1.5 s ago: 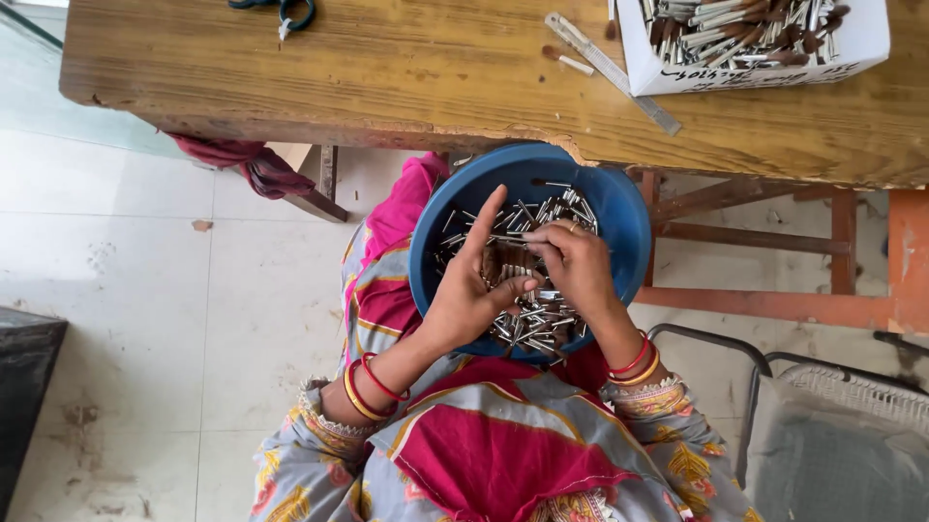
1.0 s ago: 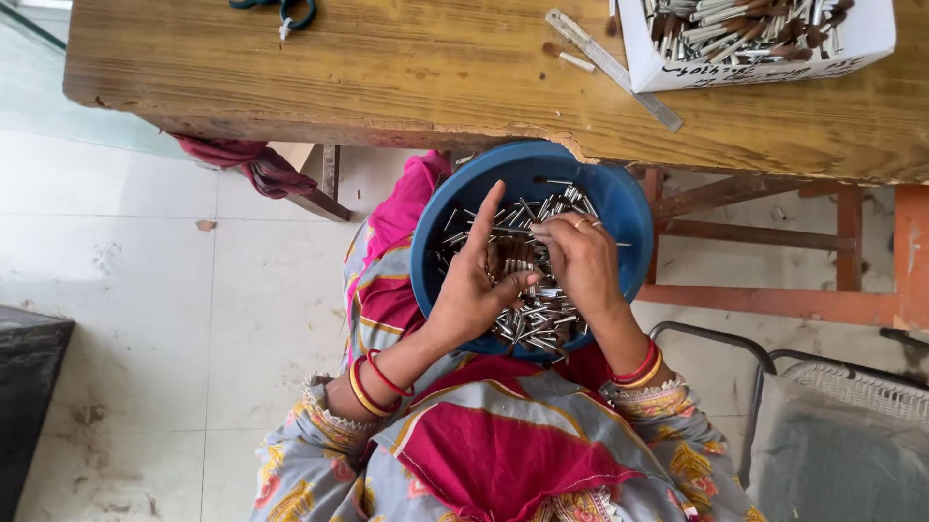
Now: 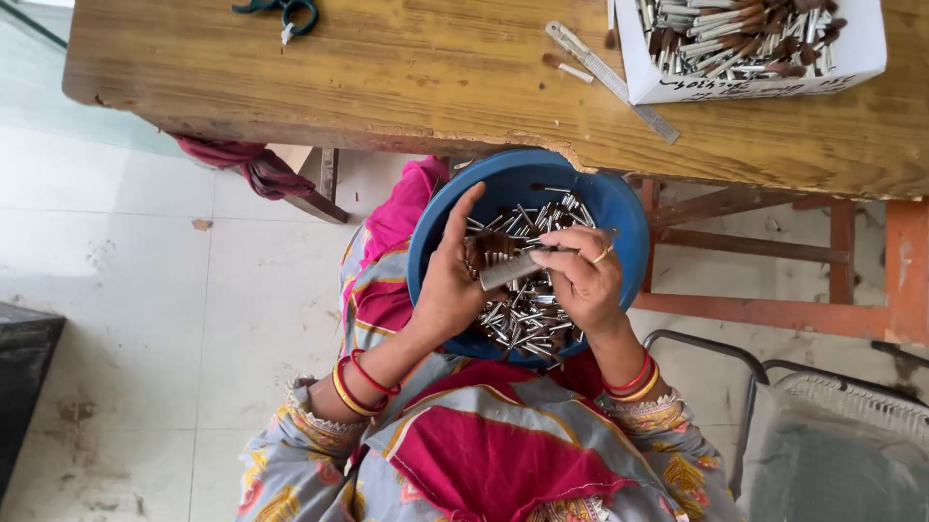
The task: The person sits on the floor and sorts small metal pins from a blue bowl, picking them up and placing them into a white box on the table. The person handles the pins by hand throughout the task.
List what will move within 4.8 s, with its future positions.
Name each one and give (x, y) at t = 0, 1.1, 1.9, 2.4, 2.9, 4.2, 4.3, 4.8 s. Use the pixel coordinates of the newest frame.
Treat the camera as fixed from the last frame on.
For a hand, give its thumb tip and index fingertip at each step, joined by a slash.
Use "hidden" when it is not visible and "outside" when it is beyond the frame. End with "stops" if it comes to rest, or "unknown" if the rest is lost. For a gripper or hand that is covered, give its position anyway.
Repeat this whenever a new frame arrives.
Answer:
small dark comb: (521, 265) hidden hidden (497, 241) (497, 241) (515, 272) (513, 243) (516, 254)
bunch of metal-stemmed brush heads: (492, 254) (510, 269) (504, 282) (531, 263) (508, 313) (478, 255) (500, 272) (496, 268)
left hand: (522, 283)/(487, 185) (503, 243)/(518, 235) (514, 275)/(522, 239) (513, 282)/(519, 256) (523, 326)/(529, 244) (497, 266)/(476, 207) (512, 277)/(483, 202) (519, 281)/(483, 193)
right hand: (546, 247)/(542, 248) (518, 296)/(503, 234) (492, 313)/(480, 238) (541, 241)/(551, 255) (512, 299)/(527, 300) (536, 256)/(528, 249) (535, 248)/(520, 242) (534, 247)/(527, 245)

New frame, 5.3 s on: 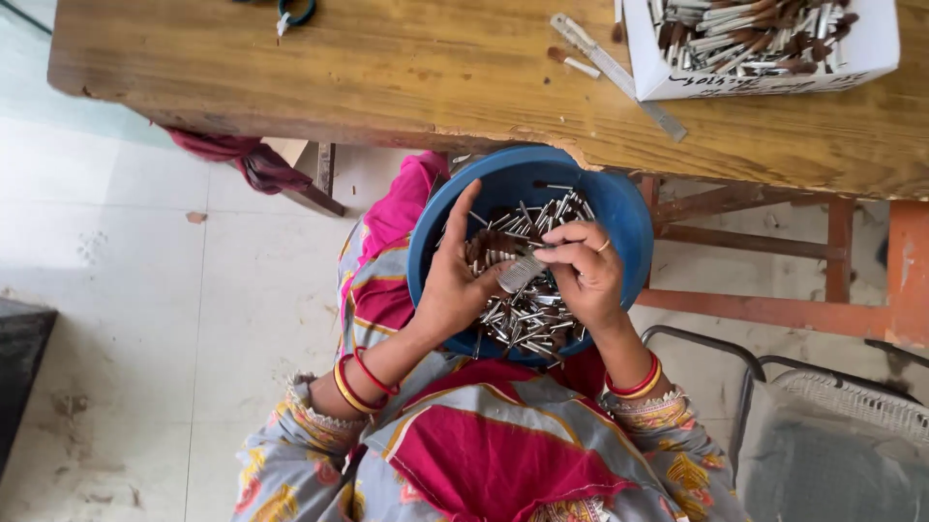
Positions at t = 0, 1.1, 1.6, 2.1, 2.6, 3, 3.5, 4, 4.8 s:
small dark comb: (527, 268) (503, 246) (503, 246) (506, 230) (504, 232) (520, 254) (515, 231) (521, 231) (528, 203)
bunch of metal-stemmed brush heads: (493, 257) (527, 288) (488, 302) (477, 275) (492, 266) (491, 258) (502, 258) (522, 270) outside
left hand: (525, 270)/(486, 181) (514, 266)/(530, 258) (496, 277)/(501, 252) (484, 252)/(484, 222) (507, 271)/(471, 190) (523, 276)/(492, 184) (526, 271)/(494, 180) (543, 281)/(520, 185) (698, 116)/(701, 64)
right hand: (541, 245)/(536, 240) (512, 320)/(502, 261) (478, 324)/(462, 260) (521, 243)/(512, 233) (530, 236)/(517, 230) (535, 243)/(531, 237) (539, 238)/(533, 234) (533, 241)/(531, 231) (527, 232)/(528, 213)

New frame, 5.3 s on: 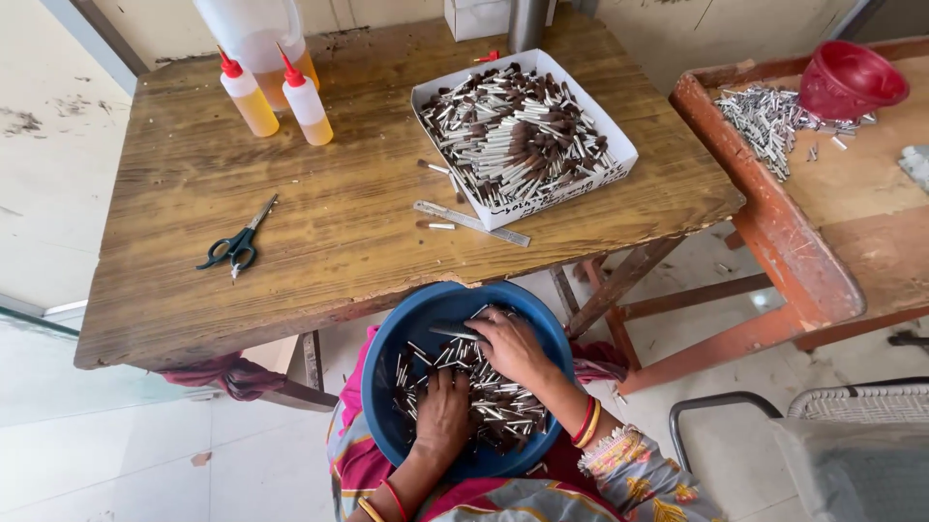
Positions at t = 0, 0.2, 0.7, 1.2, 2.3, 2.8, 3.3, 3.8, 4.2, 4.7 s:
bunch of metal-stemmed brush heads: hidden (470, 381) (454, 400) (454, 383) (455, 384) (449, 395) (446, 402) (453, 400) (451, 405) (477, 383)
left hand: (472, 414)/(461, 381) (468, 402)/(457, 376) (451, 376)/(465, 371) (472, 394)/(459, 367) (471, 388)/(463, 357) (477, 400)/(470, 365) (453, 379)/(461, 364) (472, 404)/(455, 353) (471, 397)/(463, 354) (472, 415)/(465, 392)
right hand: (480, 343)/(466, 323) (460, 385)/(448, 350) (462, 386)/(453, 364) (463, 390)/(447, 365) (466, 380)/(453, 368) (451, 436)/(415, 376) (457, 393)/(442, 376) (463, 397)/(447, 385) (448, 434)/(413, 382) (475, 369)/(494, 375)

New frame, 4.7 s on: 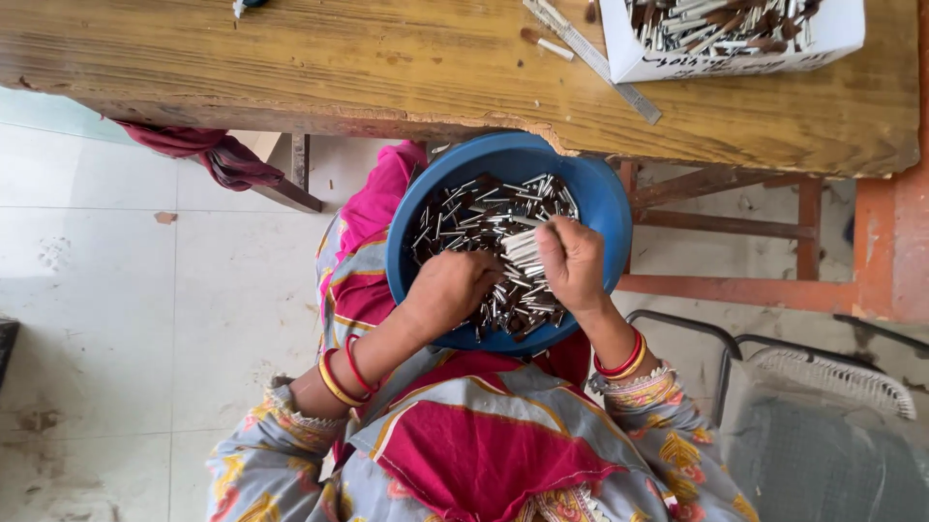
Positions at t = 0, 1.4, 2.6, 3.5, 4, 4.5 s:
bunch of metal-stemmed brush heads: (524, 248) (472, 255) (461, 237) (482, 243) (481, 236) (479, 257)
flat steel strip: hidden (531, 233) (511, 221) stops
left hand: (500, 277)/(499, 250) (468, 226)/(473, 218) (454, 210)/(452, 202) (478, 216)/(478, 205) (473, 216)/(475, 209) (489, 226)/(490, 212)
right hand: (531, 232)/(544, 245) (558, 273)/(553, 229) (529, 286)/(532, 250) (498, 258)/(495, 241) (492, 252)/(493, 240) (483, 279)/(479, 200)

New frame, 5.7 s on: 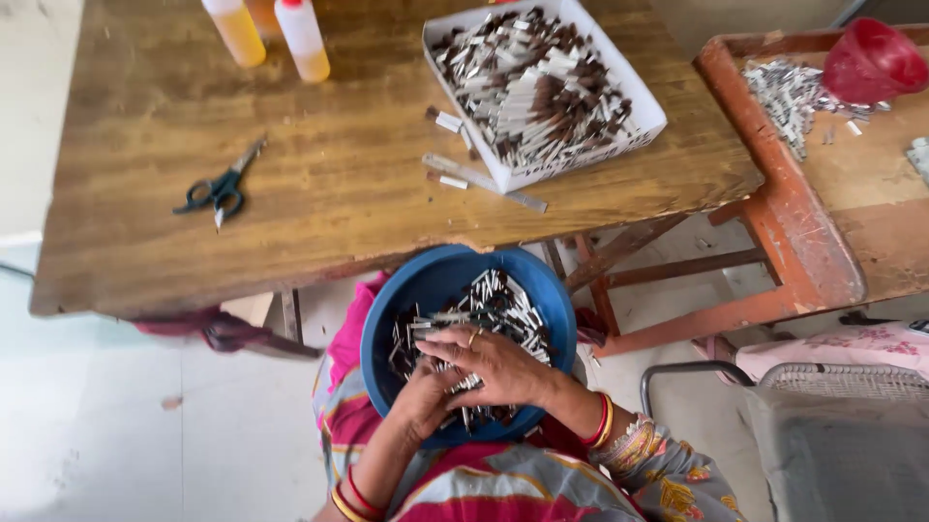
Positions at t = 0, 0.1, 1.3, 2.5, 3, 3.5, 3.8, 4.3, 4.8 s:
small dark comb: hidden (431, 325) (455, 343) (458, 337) (452, 332) (455, 332) (459, 337) (461, 340) (457, 345)
bunch of metal-stemmed brush heads: (459, 378) (457, 387) (430, 384) (449, 373) (448, 368) (451, 367) (457, 371) (448, 369) (445, 384)
left hand: (464, 364)/(465, 335) (463, 369)/(464, 339) (435, 365)/(434, 345) (466, 381)/(416, 309) (464, 374)/(414, 305) (467, 376)/(423, 306) (474, 378)/(430, 307) (467, 386)/(423, 311) (471, 366)/(467, 349)
right hand: (455, 411)/(421, 345) (453, 416)/(419, 358) (474, 360)/(459, 346) (474, 339)/(464, 336) (473, 336)/(466, 336) (478, 334)/(469, 334) (477, 334)/(471, 335) (477, 341)/(470, 342) (463, 363)/(442, 335)

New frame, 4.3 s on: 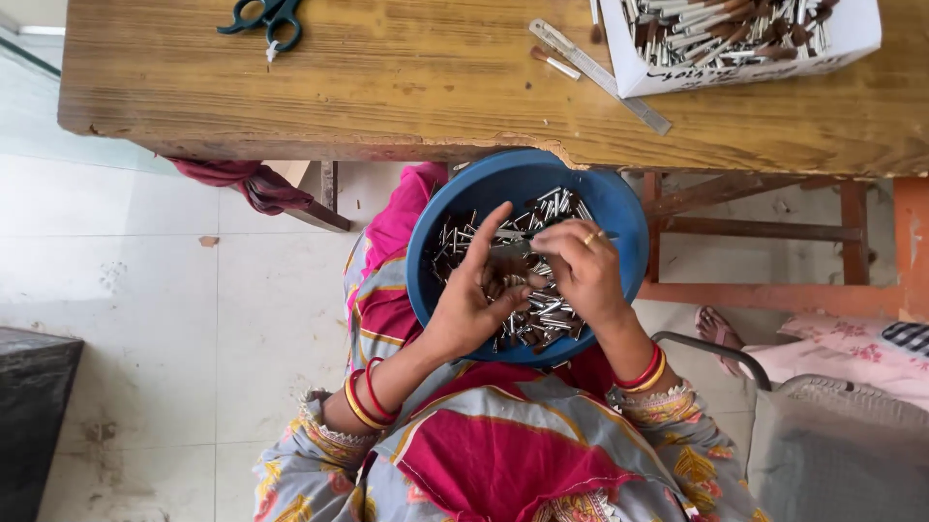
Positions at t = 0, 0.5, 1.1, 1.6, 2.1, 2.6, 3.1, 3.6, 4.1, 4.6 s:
small dark comb: (521, 249) (515, 253) (507, 258) (522, 256) (514, 277) (540, 240) (518, 256) (518, 270) (517, 278) (523, 254)
bunch of metal-stemmed brush heads: (507, 278) (492, 291) (500, 323) (480, 292) (483, 266) (490, 274) (503, 276) (498, 270) (492, 266) (501, 272)
left hand: (522, 301)/(493, 208) (525, 279)/(523, 260) (508, 309)/(513, 285) (490, 269)/(493, 244) (502, 274)/(483, 216) (511, 282)/(484, 205) (518, 292)/(488, 204) (522, 292)/(478, 202) (523, 288)/(485, 200) (530, 296)/(495, 202)
right hand: (540, 255)/(535, 254) (522, 276)/(507, 240) (482, 348)/(466, 286) (531, 251)/(530, 236) (544, 268)/(534, 264) (548, 250)/(543, 238) (548, 255)/(529, 249) (542, 254)/(532, 255) (544, 259)/(537, 259) (538, 253)/(536, 248)

